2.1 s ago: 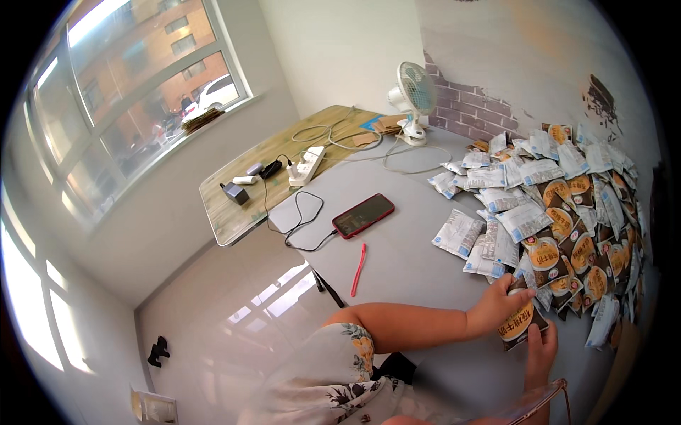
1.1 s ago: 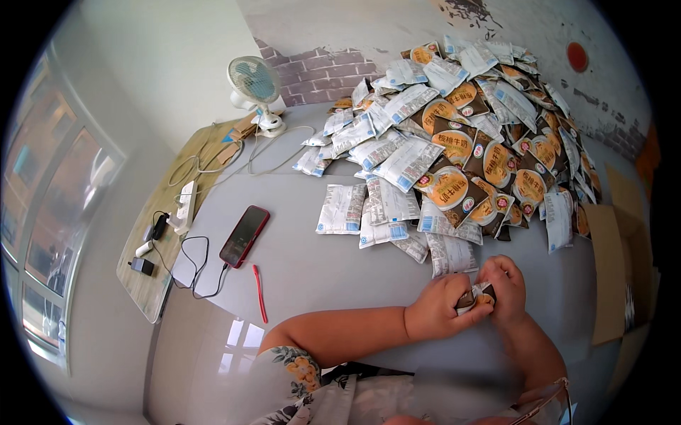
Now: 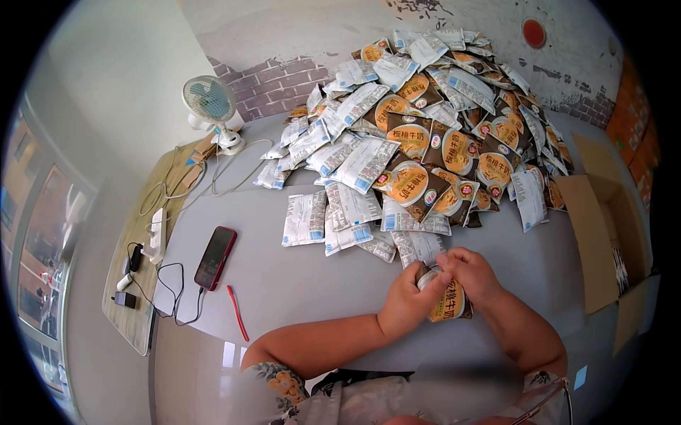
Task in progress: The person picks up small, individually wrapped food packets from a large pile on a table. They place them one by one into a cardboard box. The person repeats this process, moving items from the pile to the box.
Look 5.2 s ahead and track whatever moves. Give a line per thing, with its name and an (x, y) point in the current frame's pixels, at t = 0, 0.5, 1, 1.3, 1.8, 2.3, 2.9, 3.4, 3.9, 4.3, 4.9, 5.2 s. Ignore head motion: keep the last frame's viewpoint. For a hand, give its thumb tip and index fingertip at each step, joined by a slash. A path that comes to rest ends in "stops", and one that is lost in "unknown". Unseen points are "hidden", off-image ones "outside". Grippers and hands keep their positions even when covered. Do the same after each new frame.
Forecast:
brown and white walnut milk pouch: (446, 295) (444, 296) (444, 299) (443, 297) (439, 291) (431, 278) (430, 278) (430, 279) (424, 280) (426, 290) (434, 299) (435, 306)
left hand: (444, 277)/(437, 276) (448, 285)/(432, 279) (450, 290)/(437, 284) (447, 289)/(439, 280) (439, 275)/(433, 273) (424, 253)/(425, 248) (416, 250)/(419, 249) (422, 249)/(420, 246) (409, 246)/(425, 248) (417, 268)/(410, 266) (438, 302)/(421, 292) (443, 326)/(423, 302)
right hand: (442, 256)/(444, 268) (444, 260)/(446, 273) (442, 265)/(446, 280) (444, 263)/(447, 276) (444, 251)/(446, 269) (440, 246)/(438, 259) (432, 262)/(419, 262) (435, 276)/(443, 274) (433, 264)/(435, 269) (445, 245)/(432, 269) (441, 245)/(442, 270) (437, 256)/(441, 285)

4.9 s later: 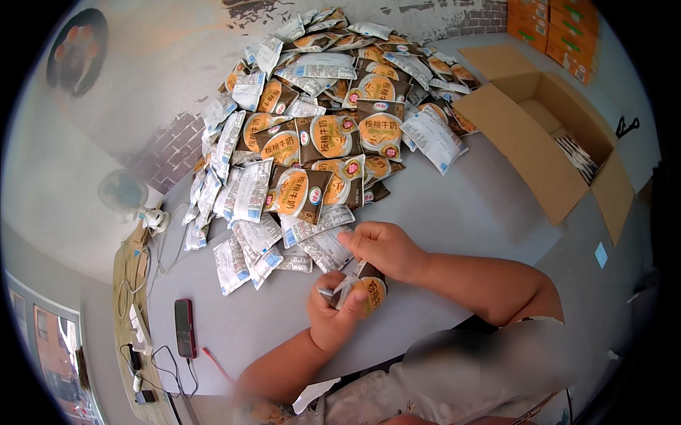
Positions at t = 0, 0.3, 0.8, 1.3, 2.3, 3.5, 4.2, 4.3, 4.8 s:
brown and white walnut milk pouch: (362, 291) (364, 298) (361, 289) (349, 266) (356, 264) (349, 269) (347, 270) (355, 274) (392, 209)
left hand: (363, 294)/(346, 289) (383, 313)/(349, 300) (376, 304)/(348, 296) (312, 248)/(325, 251) (183, 350)/(172, 333) (186, 341)/(175, 325) (357, 293)/(343, 259) (367, 289)/(355, 268) (385, 211)/(375, 198)
right hand: (342, 237)/(360, 258) (342, 250)/(363, 274) (348, 237)/(362, 262) (353, 234)/(344, 235) (354, 240)/(355, 238) (350, 247)/(347, 240) (351, 282)/(361, 263) (363, 283)/(372, 265) (401, 191)/(407, 177)

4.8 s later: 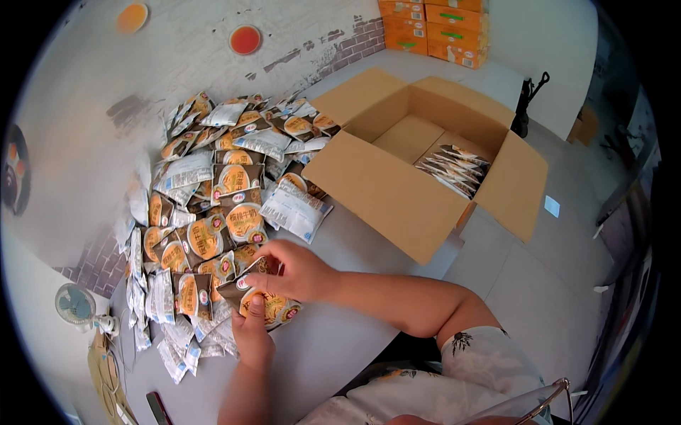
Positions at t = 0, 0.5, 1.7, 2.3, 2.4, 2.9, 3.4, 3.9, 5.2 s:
brown and white walnut milk pouch: (261, 296) (275, 310) (300, 320) (293, 315) (285, 313) (282, 314) (284, 307) (285, 308) (277, 327)
left hand: (257, 299)/(252, 285) (277, 312)/(265, 294) (305, 322)/(297, 318) (288, 315)/(286, 304) (273, 309)/(273, 301) (270, 315)/(271, 303) (276, 307)/(277, 296) (283, 308)/(282, 297) (230, 300)/(259, 307)
right hand: (253, 286)/(264, 266) (252, 287)/(269, 287) (254, 284)/(283, 291) (255, 264)/(271, 283) (254, 270)/(269, 282) (254, 278)/(266, 294) (265, 274)/(277, 288) (267, 277)/(275, 284) (278, 347)/(272, 336)

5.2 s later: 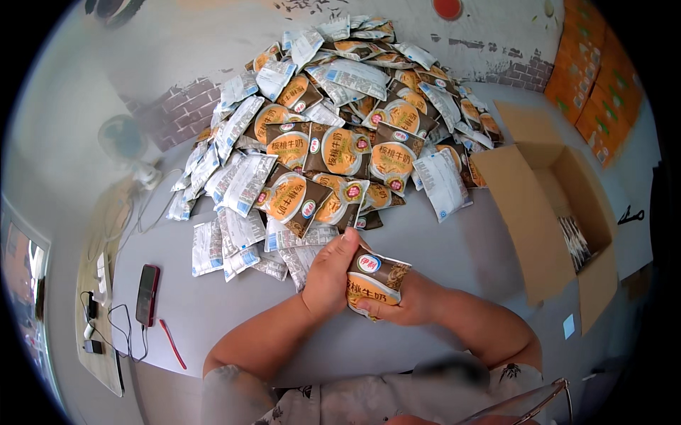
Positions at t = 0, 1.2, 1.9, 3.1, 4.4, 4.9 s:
brown and white walnut milk pouch: (375, 284) (376, 268) (367, 277) (381, 284) (396, 290) (377, 271)
left hand: (343, 229)/(367, 253) (342, 226)/(358, 221) (384, 275)/(357, 262) (384, 281)/(365, 270) (407, 309)/(380, 290) (361, 241)/(367, 243)
right hand: (363, 305)/(355, 289) (368, 286)/(357, 278) (366, 309)/(377, 297) (396, 242)/(386, 258) (397, 236)/(396, 264) (382, 253)/(368, 251)

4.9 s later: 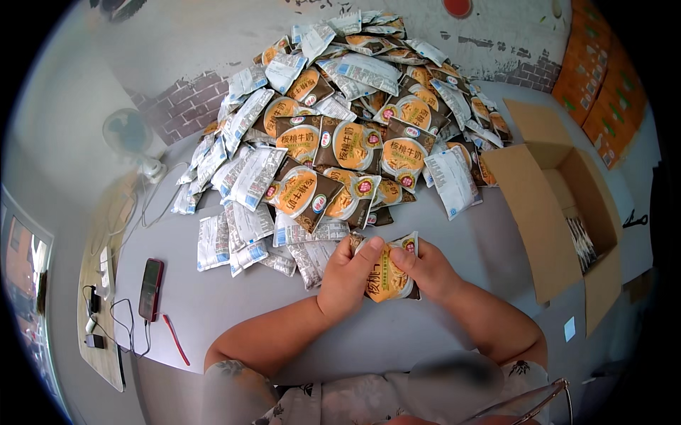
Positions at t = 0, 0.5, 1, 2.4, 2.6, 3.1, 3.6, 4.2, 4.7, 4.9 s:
brown and white walnut milk pouch: (387, 269) (387, 272) (383, 274) (383, 279) (382, 277) (390, 268) (379, 234) (396, 270) (403, 270) (402, 285)
left hand: (372, 238)/(377, 239) (370, 235)/(379, 245) (362, 229)/(377, 238) (378, 254)/(370, 260) (378, 245)/(371, 253) (379, 248)/(371, 237) (378, 246)/(380, 224) (405, 267)/(410, 255) (412, 292)/(412, 281) (413, 314)/(417, 295)
right hand: (393, 250)/(379, 248) (402, 245)/(390, 263) (404, 241)/(388, 262) (381, 314)/(371, 296) (383, 315)/(376, 301) (378, 301)/(370, 283) (400, 256)/(401, 228) (404, 251)/(410, 252) (412, 239)/(409, 238) (408, 244)/(407, 255)

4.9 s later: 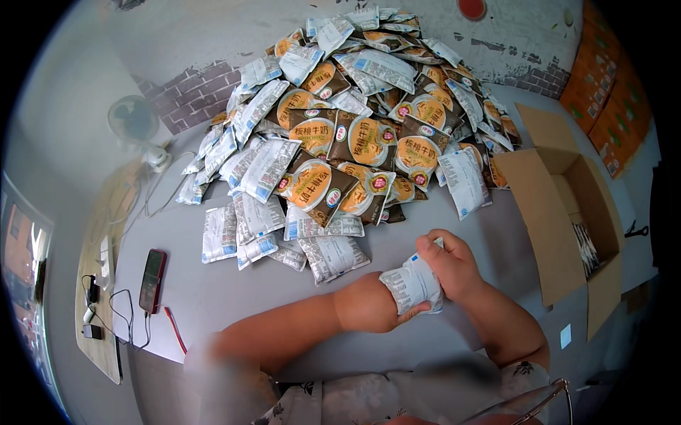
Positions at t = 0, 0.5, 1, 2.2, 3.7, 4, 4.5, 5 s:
brown and white walnut milk pouch: (414, 283) (416, 285) (410, 265) (408, 283) (404, 275) (375, 244) (412, 250) (408, 281)
left hand: (423, 312)/(427, 294) (421, 314)/(425, 296) (411, 288)/(406, 273) (398, 253)/(405, 256) (391, 240)/(387, 241) (342, 204)/(376, 210) (412, 273)/(415, 261) (411, 297)/(419, 275)
right hand: (422, 242)/(420, 253) (421, 238)/(421, 256) (416, 262)/(396, 254) (398, 291)/(392, 278) (394, 282)/(389, 264) (396, 258)/(396, 264) (443, 220)/(429, 228) (432, 222)/(420, 243)

